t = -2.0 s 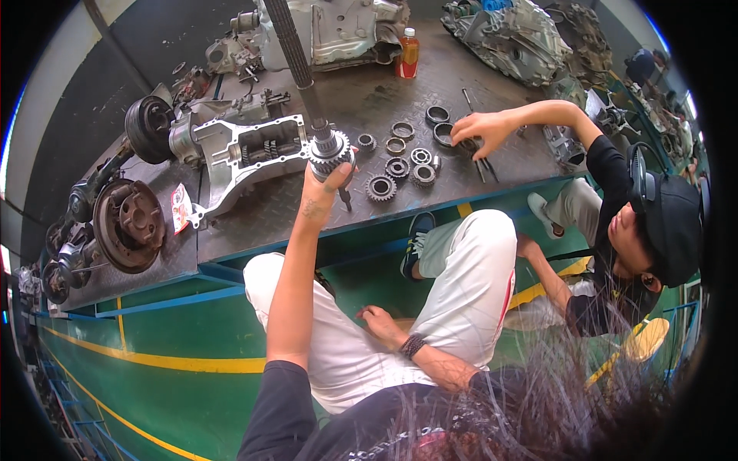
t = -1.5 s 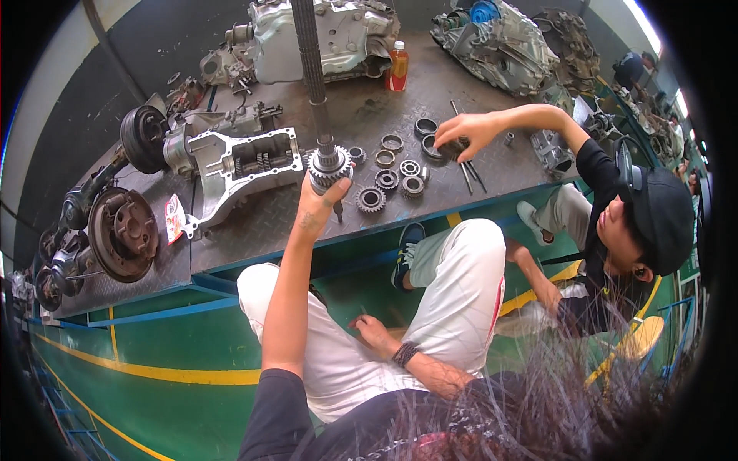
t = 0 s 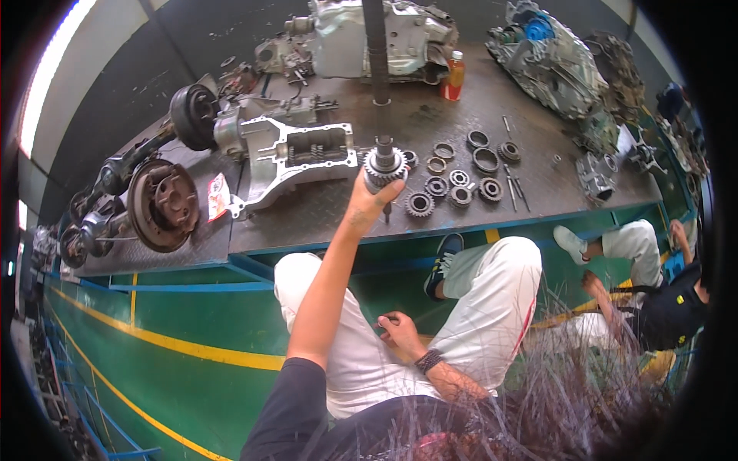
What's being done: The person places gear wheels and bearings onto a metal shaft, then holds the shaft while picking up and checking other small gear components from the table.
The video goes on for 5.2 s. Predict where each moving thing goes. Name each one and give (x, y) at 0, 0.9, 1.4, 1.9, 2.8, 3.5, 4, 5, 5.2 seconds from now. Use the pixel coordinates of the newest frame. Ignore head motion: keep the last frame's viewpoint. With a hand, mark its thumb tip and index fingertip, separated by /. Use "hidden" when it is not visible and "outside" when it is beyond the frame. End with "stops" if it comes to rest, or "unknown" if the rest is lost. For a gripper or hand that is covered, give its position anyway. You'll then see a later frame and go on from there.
long splined metal shaft with gear: (383, 124) (396, 118) (372, 125) (374, 128) (382, 130) (283, 107) (302, 87) stops
left hand: (403, 183)/(397, 161) (411, 186)/(397, 158) (399, 183)/(396, 162) (398, 186)/(396, 166) (404, 187)/(398, 167) (381, 223)/(371, 198) (378, 226)/(366, 196) (374, 228)/(359, 192) (375, 231)/(360, 194)
right hand: (380, 319)/(379, 320) (388, 315)/(387, 315) (384, 312)/(383, 312) (381, 313)/(376, 315) (450, 216)/(434, 213) (339, 101)/(350, 87) (355, 89)/(367, 74) (366, 85)/(378, 69) (366, 88)/(377, 68)

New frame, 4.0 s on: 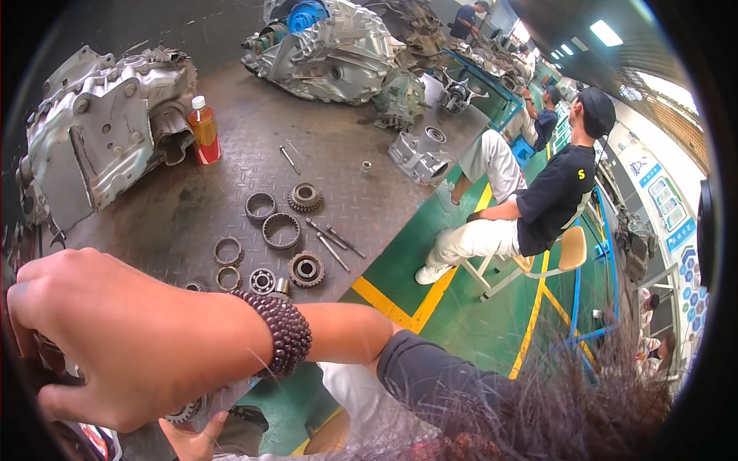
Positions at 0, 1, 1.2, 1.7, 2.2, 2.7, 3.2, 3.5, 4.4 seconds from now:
long splined metal shaft with gear: hidden (42, 367) (42, 375) (46, 382) hidden (46, 377) (50, 389) (53, 391) (60, 397)
left hand: (224, 411)/(187, 381) (222, 412)/(177, 379) (225, 413)/(180, 380) (220, 413)/(169, 380) (223, 413)/(175, 380) (221, 412)/(168, 378) (221, 419)/(164, 387) (219, 416)/(162, 385) (221, 417)/(176, 388)
right hand: (73, 410)/(58, 365) (73, 402)/(56, 356) (77, 407)/(56, 359) (80, 417)/(64, 369) (81, 422)/(68, 376) (77, 411)/(57, 360) (77, 418)/(62, 376) (79, 422)/(54, 386) (87, 433)/(68, 391)

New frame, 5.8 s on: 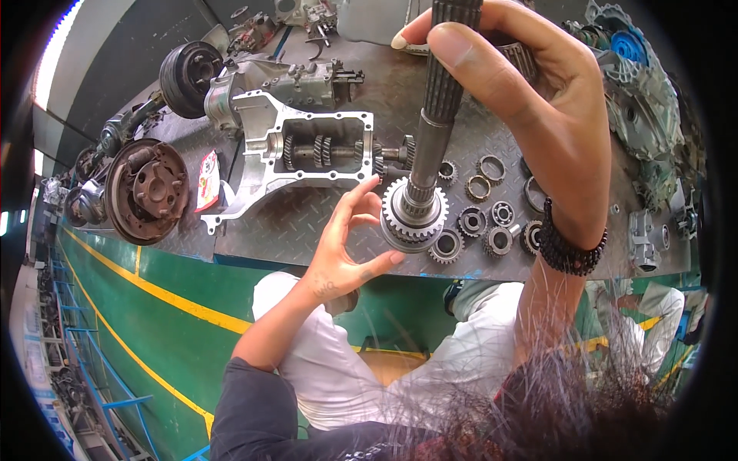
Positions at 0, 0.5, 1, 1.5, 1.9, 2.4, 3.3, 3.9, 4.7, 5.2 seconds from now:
long splined metal shaft with gear: (430, 144) (415, 147) (402, 157) (399, 163) (395, 171) (385, 167) (383, 168) (337, 60) (309, 44) (291, 14)
small cylindrical needle roller bearing: (514, 63) (497, 65) (494, 76) (488, 78) (477, 83) (467, 85) (462, 70) (424, 51) (400, 41) (393, 31)
left hand: (400, 262)/(373, 180) (412, 261)/(361, 174) (400, 257)/(357, 178) (392, 258)/(351, 178) (381, 257)/(353, 175) (404, 262)/(354, 163) (406, 260)/(380, 184) (401, 250)/(386, 201) (392, 252)/(395, 237) (390, 237)/(394, 225)
right hand: (429, 29)/(422, 45) (389, 67)/(410, 53) (367, 78)/(391, 56) (363, 93)/(387, 67) (357, 105)/(382, 73) (351, 105)/(375, 71) (337, 94)/(363, 62) (317, 90)/(347, 62) (326, 91)/(353, 62) (333, 89)/(358, 60)

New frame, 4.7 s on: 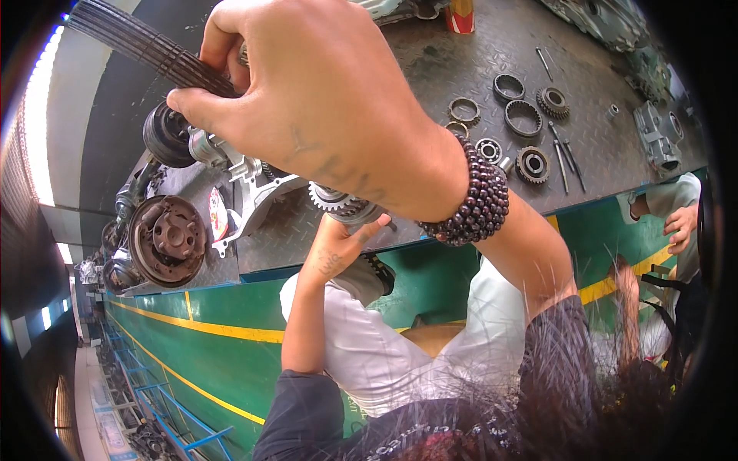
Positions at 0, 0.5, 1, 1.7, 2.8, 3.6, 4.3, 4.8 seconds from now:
long splined metal shaft with gear: (213, 83) (189, 70) (306, 150) (171, 77) (271, 135) (269, 134) (279, 132) (285, 134)
small cylindrical needle roller bearing: (244, 54) (235, 51) (281, 59) (235, 76) (496, 116) (488, 126) stops
left hand: (384, 224)/(384, 209) (379, 210)/(379, 198) (383, 239)/(352, 173) (296, 134)/(305, 169) (311, 107)/(340, 164) (311, 105)/(343, 159) (321, 102)/(352, 159) (328, 104)/(358, 161)
right hand: (198, 126)/(221, 90) (201, 122)/(224, 87) (193, 106)/(220, 74) (197, 104)/(241, 87) (493, 127)/(485, 114) (495, 192)/(485, 167) stops

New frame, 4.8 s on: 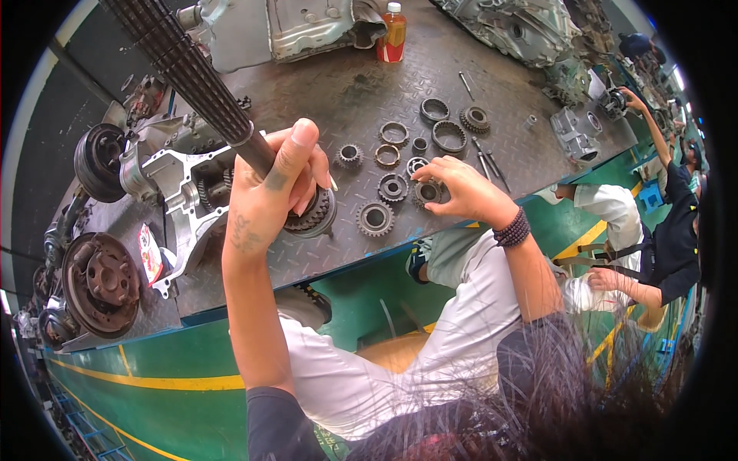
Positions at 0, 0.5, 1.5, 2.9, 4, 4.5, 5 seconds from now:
long splined metal shaft with gear: (254, 150) (252, 150) (258, 147) (282, 141) (258, 153) (255, 156) (252, 156)
small helical gear wheel: (428, 194) (426, 199) (429, 198) (423, 198) (427, 182) (443, 168) (441, 176)
left hand: (305, 120)/(322, 179) (302, 121)/(319, 178) (316, 118)/(326, 180) (329, 117)/(338, 182) (314, 124)/(326, 183) (311, 126)/(326, 183) (306, 126)/(323, 182)
right hand: (433, 204)/(419, 179) (430, 204)/(418, 177) (430, 209)/(423, 184) (431, 209)/(416, 184) (446, 187)/(432, 148) (464, 159)/(431, 146) (457, 159)/(429, 157)

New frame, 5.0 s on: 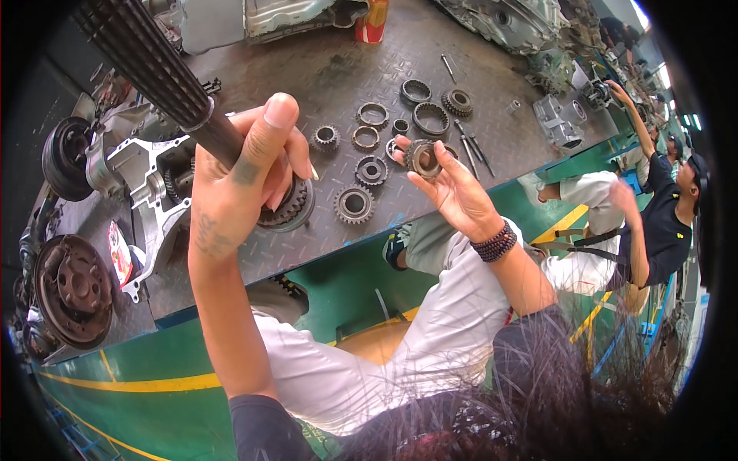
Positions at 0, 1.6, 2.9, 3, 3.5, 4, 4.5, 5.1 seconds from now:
small helical gear wheel: (424, 159) (424, 157) (442, 170) (443, 169) (419, 167) (391, 200) (386, 204) (386, 204)
right hand: (442, 141)/(411, 139) (436, 167)/(425, 130) (450, 149)/(420, 156) (450, 149)/(422, 158) (436, 163)/(408, 171) (403, 215)/(401, 178) (444, 178)/(448, 153) (447, 177)/(452, 162)

